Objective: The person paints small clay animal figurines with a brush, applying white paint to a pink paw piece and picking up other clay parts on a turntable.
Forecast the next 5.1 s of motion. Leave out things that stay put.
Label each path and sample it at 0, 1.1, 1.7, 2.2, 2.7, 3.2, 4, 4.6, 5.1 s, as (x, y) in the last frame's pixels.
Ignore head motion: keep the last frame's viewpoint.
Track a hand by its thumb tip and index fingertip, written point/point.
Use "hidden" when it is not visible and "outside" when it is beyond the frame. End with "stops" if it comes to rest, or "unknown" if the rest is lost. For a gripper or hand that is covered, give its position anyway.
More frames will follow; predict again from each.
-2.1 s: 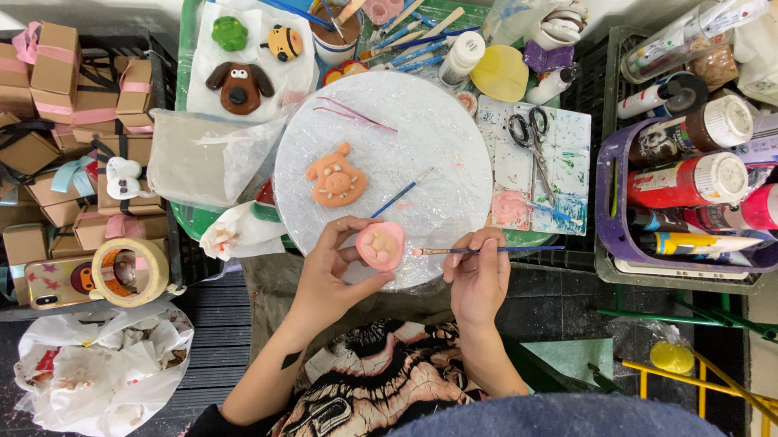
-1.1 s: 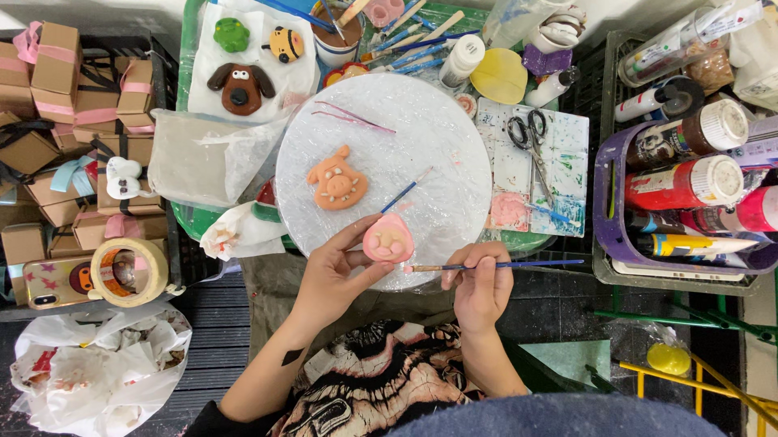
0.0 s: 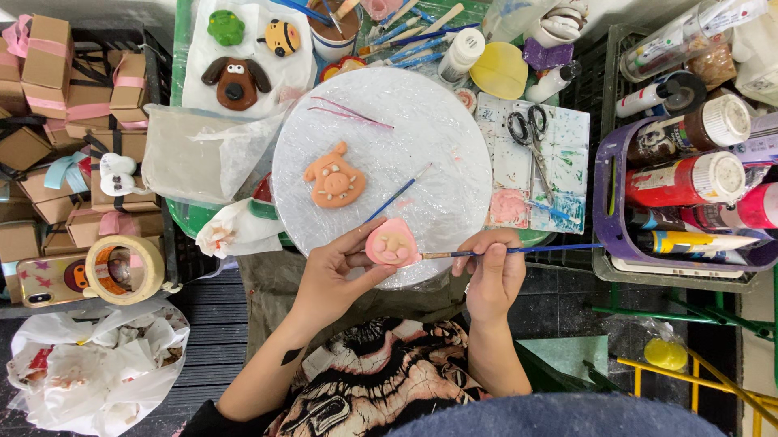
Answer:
pink clay paw piece: (391, 244) (391, 244) (394, 240) (388, 230) (389, 230) (387, 228) (387, 227) (391, 229) (391, 231)
long blue-handled paintbrush: (508, 250) (522, 268) (486, 303) (471, 307) (463, 305) (458, 310) (466, 310) (482, 265) (497, 257)
left hand: (389, 269)/(385, 222) (389, 268)/(384, 221) (361, 242)/(375, 224) (359, 237)/(376, 214) (361, 238)/(379, 218) (361, 236)/(379, 215) (360, 235)/(377, 214) (363, 237)/(381, 216) (366, 238)/(383, 218)
right hand: (499, 246)/(481, 249) (516, 258)/(497, 257) (475, 287)/(466, 275) (459, 292)/(455, 277) (450, 283)/(444, 272) (445, 285)/(441, 274) (451, 291)/(443, 285) (471, 259)/(454, 259) (483, 251)/(466, 251)

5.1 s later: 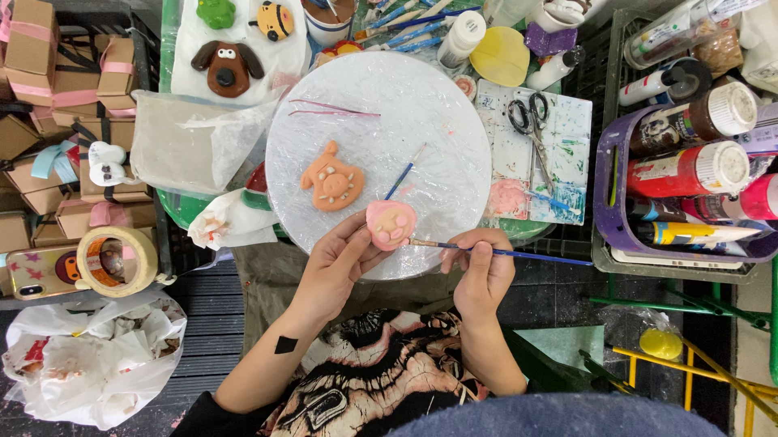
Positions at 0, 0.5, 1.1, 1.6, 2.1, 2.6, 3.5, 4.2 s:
long blue-handled paintbrush: (498, 251) (583, 255) (569, 239) (568, 226) (562, 224) (561, 229) (574, 238) (567, 246)
right hand: (484, 245)/(467, 245) (570, 232)/(557, 229) (555, 221)/(548, 221) (552, 208)/(545, 208) (545, 204)/(539, 204) (545, 210)/(540, 210) (560, 224)/(561, 223) (550, 233)/(552, 231)

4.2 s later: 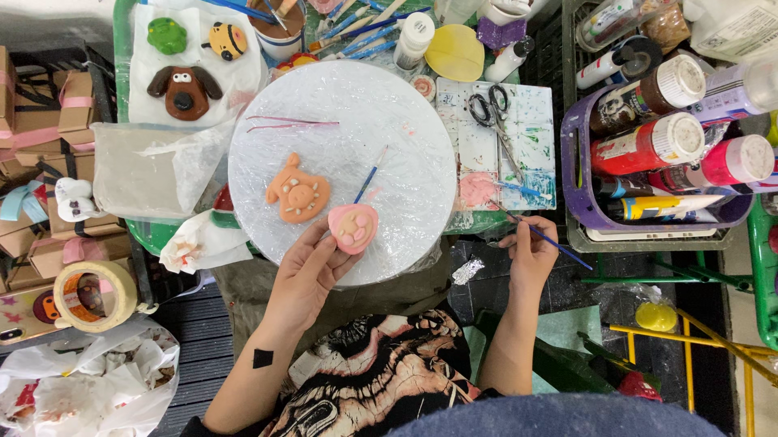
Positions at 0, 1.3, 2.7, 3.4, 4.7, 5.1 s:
long blue-handled paintbrush: (541, 234) (449, 281) (465, 250) (454, 275) (446, 290) (438, 271)
right hand: (523, 223)/(524, 220) (427, 271)/(433, 266) (451, 240)/(452, 240) (437, 263)/(439, 256) (426, 278)/(431, 272) (426, 263)/(424, 259)

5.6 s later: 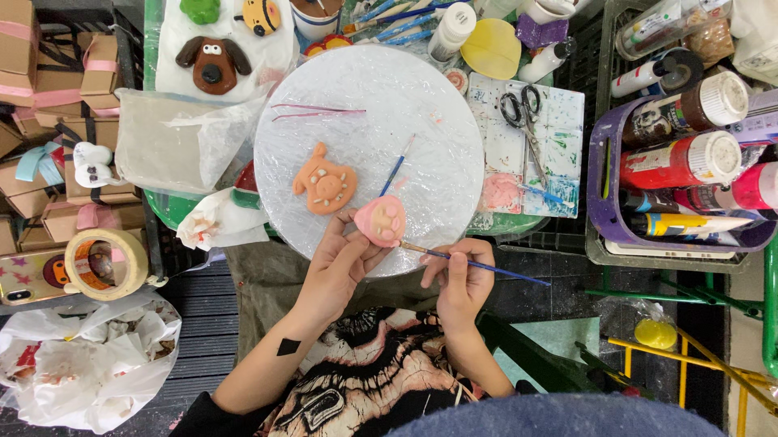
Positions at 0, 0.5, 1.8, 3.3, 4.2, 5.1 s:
long blue-handled paintbrush: (472, 263) (471, 279) (472, 277) (474, 288) (516, 265) (461, 295)
left hand: (364, 238)/(365, 212) (364, 238)/(366, 212) (365, 238)/(367, 213) (369, 239)/(370, 217) (371, 242)/(372, 221) (361, 229)/(371, 232)
right hand: (458, 254)/(455, 251) (458, 270)/(457, 261) (454, 268)/(454, 261) (450, 270)/(449, 265) (505, 247)/(502, 236) (431, 276)/(438, 271)

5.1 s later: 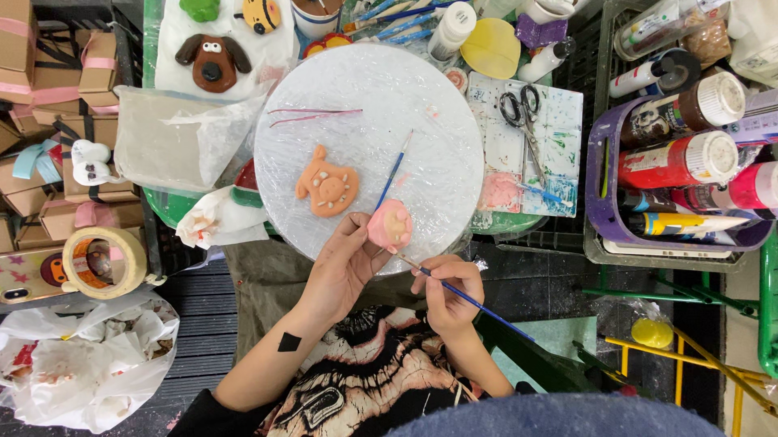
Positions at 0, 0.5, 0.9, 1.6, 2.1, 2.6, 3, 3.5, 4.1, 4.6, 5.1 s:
long blue-handled paintbrush: (461, 294) (463, 293) (473, 291) (469, 302) (463, 305) (465, 305) (486, 302) (489, 297) (492, 289) (491, 286) (486, 298)
right hand: (431, 275)/(438, 270) (432, 271)/(439, 268) (442, 271)/(449, 267) (435, 278)/(442, 275) (426, 278)/(434, 276) (436, 284)/(443, 281) (451, 276)/(457, 275) (454, 271)/(460, 271) (459, 269)/(463, 267) (461, 271)/(466, 271) (458, 284)/(464, 282)

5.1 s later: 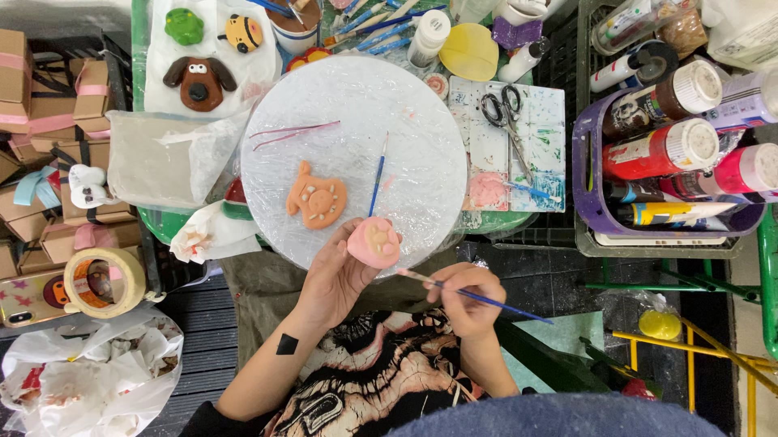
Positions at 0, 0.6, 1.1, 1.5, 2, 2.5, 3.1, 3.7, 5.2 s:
pink clay paw piece: (374, 243) (377, 247) (388, 245) (388, 248) (391, 253) stops
long blue-handled paintbrush: (474, 296) (477, 281) (495, 239) (485, 205) (449, 185) (442, 186) (444, 185) (459, 184) (486, 194)
left hand: (340, 238)/(372, 225) (343, 243)/(373, 229) (350, 236)/(386, 233) (360, 245)/(390, 234) (361, 256)/(392, 239) (353, 248)/(390, 236) (351, 246)/(388, 234) (353, 249)/(389, 236) (357, 248)/(387, 242)
right hand: (447, 284)/(451, 282) (450, 271)/(454, 272) (472, 235)/(471, 233) (445, 210)/(444, 211) (415, 211)/(409, 218) (404, 217)/(400, 224) (405, 212)/(400, 217) (422, 204)/(416, 209) (456, 206)/(446, 212)

